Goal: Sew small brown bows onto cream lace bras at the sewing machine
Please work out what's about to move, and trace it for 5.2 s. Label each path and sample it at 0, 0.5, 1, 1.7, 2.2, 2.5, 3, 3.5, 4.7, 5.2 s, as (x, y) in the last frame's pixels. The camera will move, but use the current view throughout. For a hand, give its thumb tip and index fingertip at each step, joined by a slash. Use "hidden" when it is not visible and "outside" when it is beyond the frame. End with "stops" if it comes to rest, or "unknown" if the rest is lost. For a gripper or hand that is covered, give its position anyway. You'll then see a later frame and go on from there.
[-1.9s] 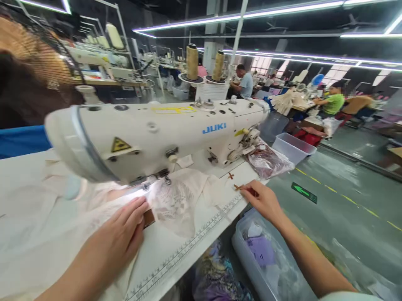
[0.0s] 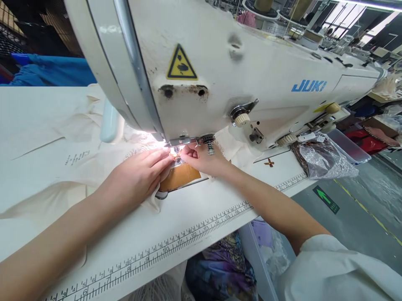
right hand: (185, 152)/(192, 158) (183, 149)/(187, 154) (187, 158)/(195, 159) (188, 157)/(195, 158) (191, 158)/(196, 153) (188, 159)/(194, 160) (184, 153)/(184, 157) unknown

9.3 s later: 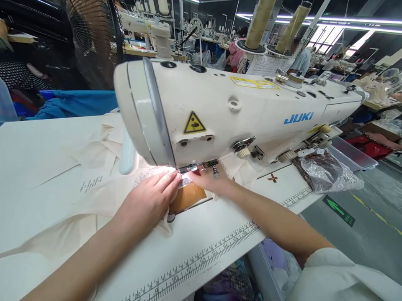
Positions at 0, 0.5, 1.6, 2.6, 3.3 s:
cream lace bra: (144, 173) (144, 173) (144, 173) (148, 171) (133, 175)
left hand: (168, 192)/(182, 178) (167, 192)/(180, 178) (169, 192)/(181, 178) (169, 191)/(181, 179) (163, 187)/(174, 177)

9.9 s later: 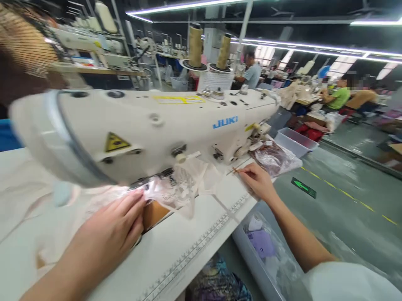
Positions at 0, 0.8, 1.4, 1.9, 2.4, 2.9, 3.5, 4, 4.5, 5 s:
cream lace bra: (157, 192) (107, 199) (107, 201) (103, 202) (103, 202) (103, 202) (101, 202) stops
small brown bow: (235, 171) (146, 195) (147, 197) hidden hidden hidden hidden hidden hidden hidden
right hand: (239, 173)/(239, 176) (155, 194)/(154, 198) (156, 189)/(156, 194) (154, 186)/(156, 192) (157, 185)/(154, 191) (160, 186)/(155, 189) (155, 183)/(155, 190) (153, 184)/(155, 191) stops

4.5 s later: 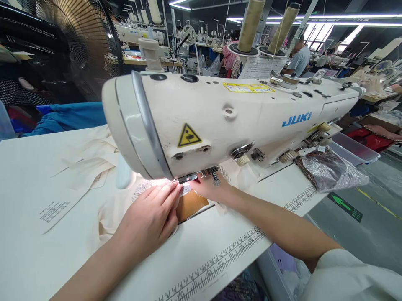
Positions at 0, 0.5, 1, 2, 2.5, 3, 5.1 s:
left hand: (174, 209)/(183, 188) (173, 208)/(182, 187) (174, 208)/(183, 186) (174, 208)/(183, 187) (172, 203)/(176, 183) (172, 203)/(176, 184) (119, 245)/(136, 220)

